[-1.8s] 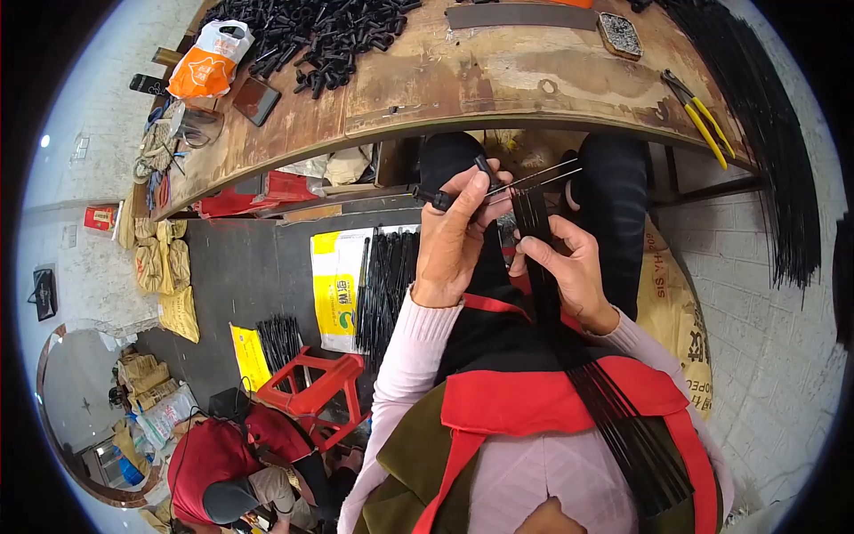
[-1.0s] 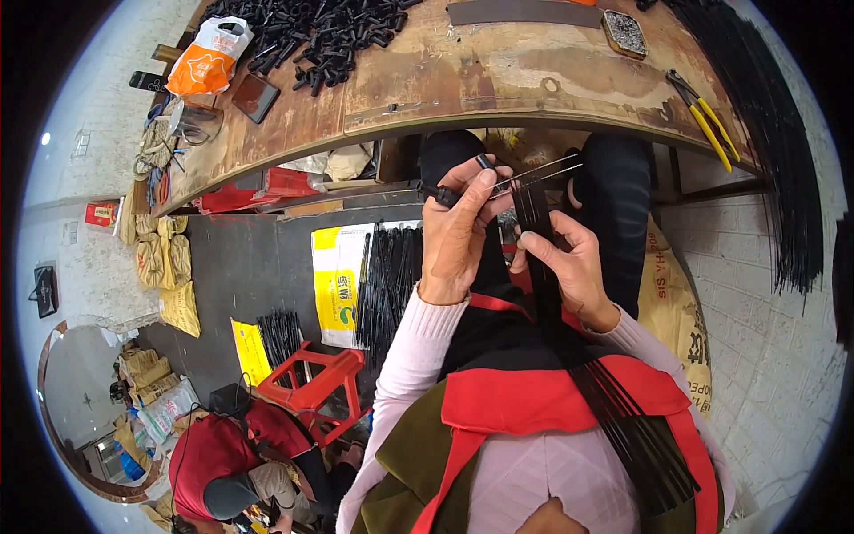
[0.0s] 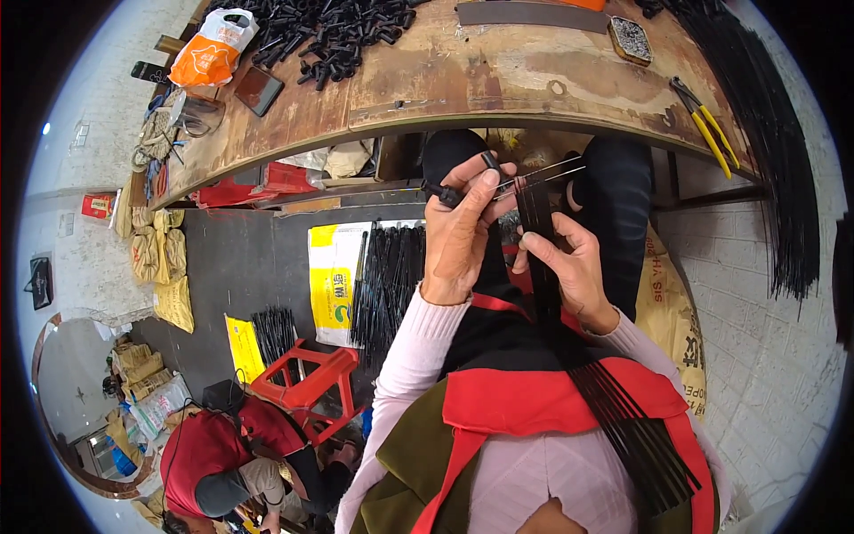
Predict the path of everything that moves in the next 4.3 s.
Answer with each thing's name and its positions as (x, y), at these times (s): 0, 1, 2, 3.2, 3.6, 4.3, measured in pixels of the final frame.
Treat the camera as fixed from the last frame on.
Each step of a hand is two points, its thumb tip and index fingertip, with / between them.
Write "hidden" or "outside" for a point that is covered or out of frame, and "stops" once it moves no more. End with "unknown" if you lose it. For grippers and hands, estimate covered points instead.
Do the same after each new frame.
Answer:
black plastic umbrella runner: (444, 194) (447, 199) (453, 210) (464, 211) (461, 218) (500, 143)
small black plastic umbrella notch: (494, 164) (497, 172) (494, 170) (502, 171) (499, 183) (509, 172)
left hand: (490, 176)/(486, 150) (491, 182)/(498, 167) (495, 196)/(496, 169) (494, 194)/(516, 181) (491, 203)/(515, 186) (510, 161)/(505, 140)

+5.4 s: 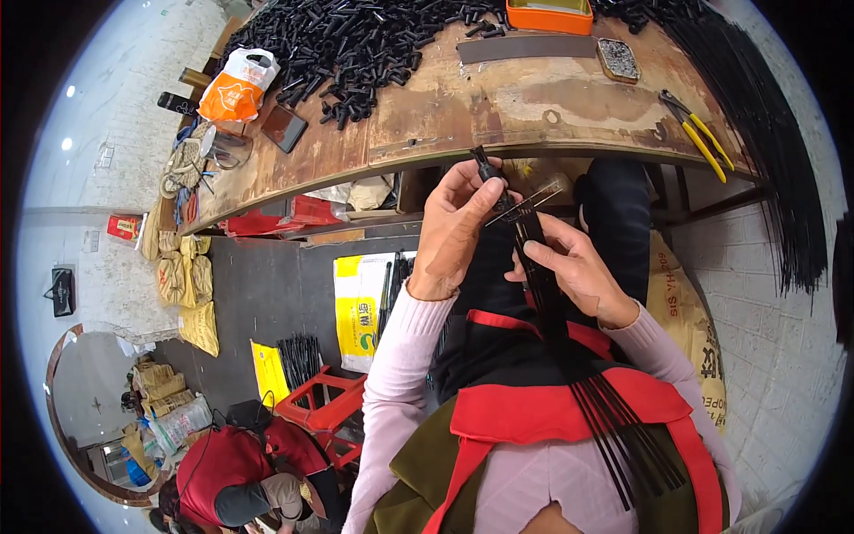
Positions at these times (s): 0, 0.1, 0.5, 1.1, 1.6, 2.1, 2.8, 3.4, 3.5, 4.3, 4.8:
bundle of black umbrella ribs threaded with wire: (563, 350) (564, 351) (565, 348) (566, 349) (564, 349) (565, 347) (511, 261) (500, 235) (501, 232) (496, 238) (495, 245)
black plastic umbrella runner: (487, 170) (488, 168) (497, 164) (500, 171) (495, 175) (493, 177) (468, 170) (462, 151) (459, 149) (452, 158) (454, 159)
left hand: (499, 185)/(496, 162) (499, 184)/(496, 162) (503, 180)/(498, 161) (504, 192)/(495, 163) (511, 220)/(466, 167) (505, 220)/(483, 162) (488, 234)/(480, 193) (479, 194)/(478, 165) (479, 193)/(479, 164) (468, 202)/(467, 170) (475, 190)/(484, 164)
right hand: (528, 245)/(510, 227) (528, 245)/(511, 226) (532, 242)/(514, 224) (535, 237)/(517, 221) (530, 240)/(511, 220) (532, 243)/(512, 229) (514, 239)/(507, 216) (504, 220)/(497, 209) (504, 217)/(497, 206) (503, 216)/(496, 207) (504, 228)/(493, 213)

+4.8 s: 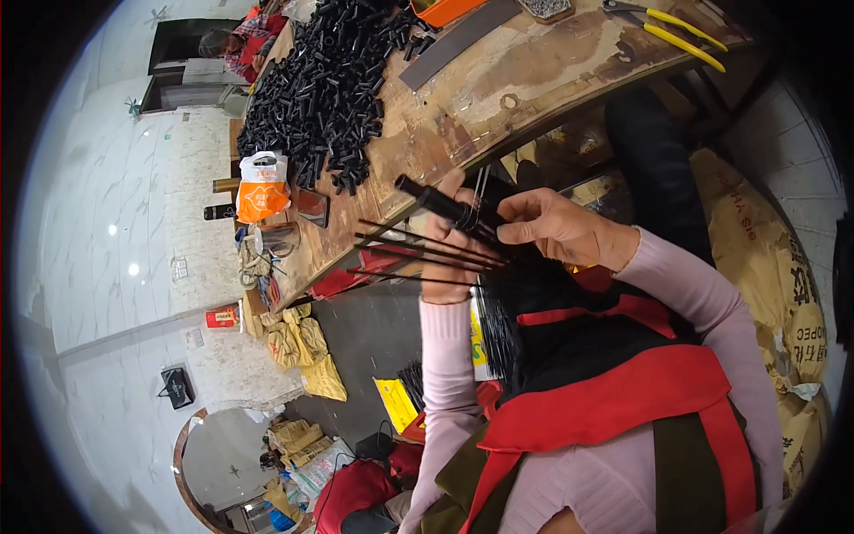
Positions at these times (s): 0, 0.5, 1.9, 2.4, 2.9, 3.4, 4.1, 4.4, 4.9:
bundle of black umbrella ribs threaded with wire: (499, 259) (481, 260) (492, 247) (485, 254) (493, 255) (486, 272) (468, 248) (491, 217) (498, 253)
black plastic umbrella runner: (430, 199) (435, 179) (436, 167) (426, 175) (438, 182) (430, 210) (421, 214) (470, 174) (475, 199)
yellow-handled cutting pliers: (659, 25) (659, 25) (659, 25) (659, 25) (659, 25) (659, 25) (659, 25) (672, 20) (603, 225)
left hand: (456, 220)/(462, 187) (491, 223)/(471, 211) (484, 209)/(481, 192) (493, 209)/(483, 196) (496, 215)/(493, 198) (486, 233)/(483, 224) (476, 228)/(480, 215) (529, 202)/(528, 186) (519, 231)/(521, 193)
right hand: (501, 240)/(490, 228) (504, 235)/(499, 225) (499, 216)/(502, 206) (502, 213)/(498, 203) (506, 220)/(505, 211) (498, 233)/(476, 233) (627, 86)/(619, 47) (669, 30)/(663, 20) (618, 228)/(570, 190)

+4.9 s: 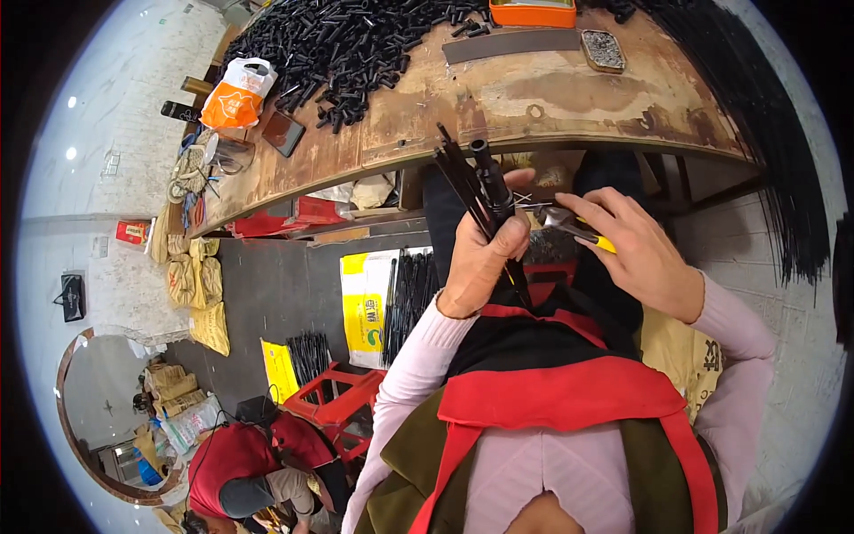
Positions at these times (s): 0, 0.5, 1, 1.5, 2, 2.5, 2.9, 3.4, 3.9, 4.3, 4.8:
black plastic umbrella runner: (488, 174) (502, 179) (501, 177) (513, 188) (496, 171) (494, 173) (483, 177) (495, 181) (503, 176) (488, 164) (498, 163)
yellow-handled cutting pliers: (594, 236) (606, 226) (589, 226) (604, 243) (587, 216) (584, 238) (578, 245) (580, 244) (578, 247) (575, 225) (587, 205)
left hand: (524, 215)/(528, 185) (537, 223)/(542, 188) (536, 229)/(544, 192) (551, 251)/(557, 208) (528, 219)/(541, 193) (525, 218)/(541, 190) (511, 223)/(527, 192) (514, 225)/(528, 233) (518, 218)/(530, 228) (517, 212)/(525, 212) (521, 208)/(520, 199)
right hand: (597, 245)/(571, 200) (622, 220)/(589, 172) (597, 221)/(566, 176) (604, 274)/(608, 219) (612, 245)/(605, 200) (621, 240)/(612, 217) (583, 261)/(587, 232) (586, 259)/(597, 283) (574, 262)/(589, 275) (573, 249)/(582, 247) (617, 216)/(568, 166)

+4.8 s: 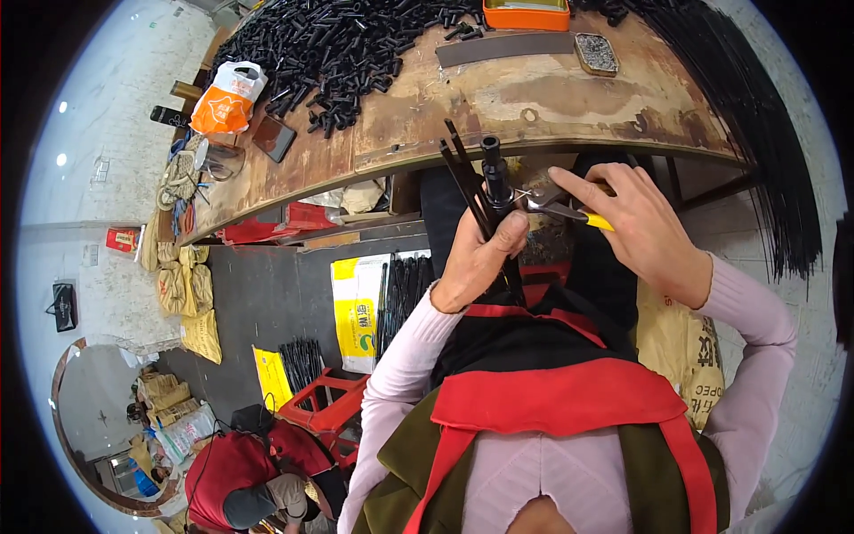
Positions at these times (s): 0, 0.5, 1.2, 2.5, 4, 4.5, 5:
bundle of black umbrella ribs threaded with wire: (488, 224) (490, 227) (499, 233) (490, 237) (492, 197) (500, 202) (497, 228)
black plastic umbrella runner: (494, 170) (502, 169) (518, 185) (507, 182) (494, 159) (505, 154) (508, 182)
yellow-handled cutting pliers: (584, 211) (592, 202) (607, 253) (597, 249) (602, 72) (601, 36) (607, 80)
left hand: (518, 214)/(516, 204) (527, 215)/(525, 215) (534, 230)/(534, 224) (542, 238)/(550, 200) (525, 190)/(528, 175) (531, 184)/(536, 178) (522, 216)/(535, 181)
right hand: (612, 220)/(564, 172) (611, 220)/(574, 171) (608, 300)/(591, 257) (622, 269)/(606, 243) (613, 89)/(610, 80) (600, 50)/(601, 47) (590, 97)/(581, 102)

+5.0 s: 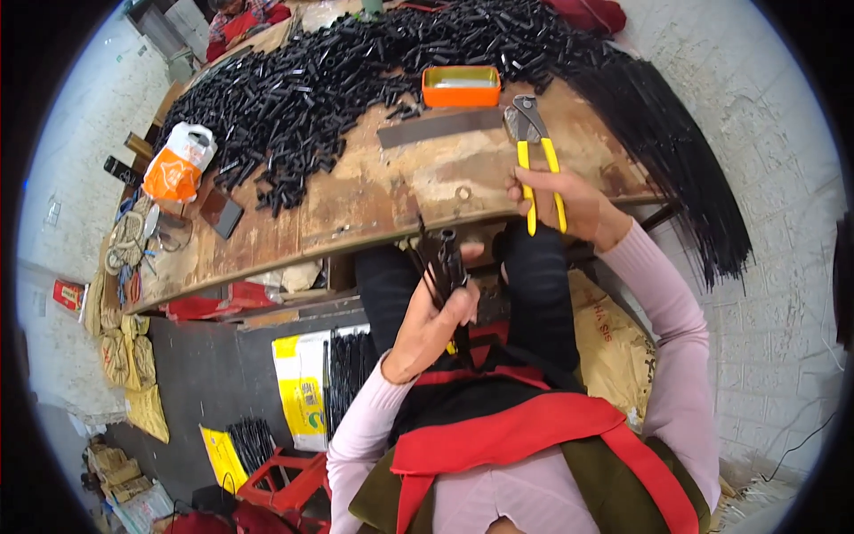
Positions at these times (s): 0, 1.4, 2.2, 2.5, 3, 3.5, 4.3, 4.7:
bundle of black umbrella ribs threaded with wire: (444, 300) (436, 312) (423, 294) (437, 297) (435, 302) (417, 271) (609, 265) (488, 310)
black plastic umbrella runner: (451, 258) (452, 278) (429, 260) (454, 267) (456, 274) (407, 208) (422, 267) hidden
yellow-handled cutting pliers: (535, 154) (518, 287) (525, 309) (525, 321) (526, 320) (505, 235) (544, 179) (544, 179)
left hand: (467, 288)/(475, 254) (445, 311)/(479, 272) (419, 287)/(467, 258) (442, 291)/(481, 286) (443, 297)/(483, 289) (390, 231)/(425, 230) (422, 261)/(459, 249) (481, 282)/(496, 273)
right hand: (520, 171)/(511, 176) (486, 302)/(480, 279) (529, 312)/(530, 312) (530, 324)/(513, 312) (532, 322)/(535, 330) (511, 253)/(513, 229) (721, 272)/(721, 262) (500, 312)/(506, 293)

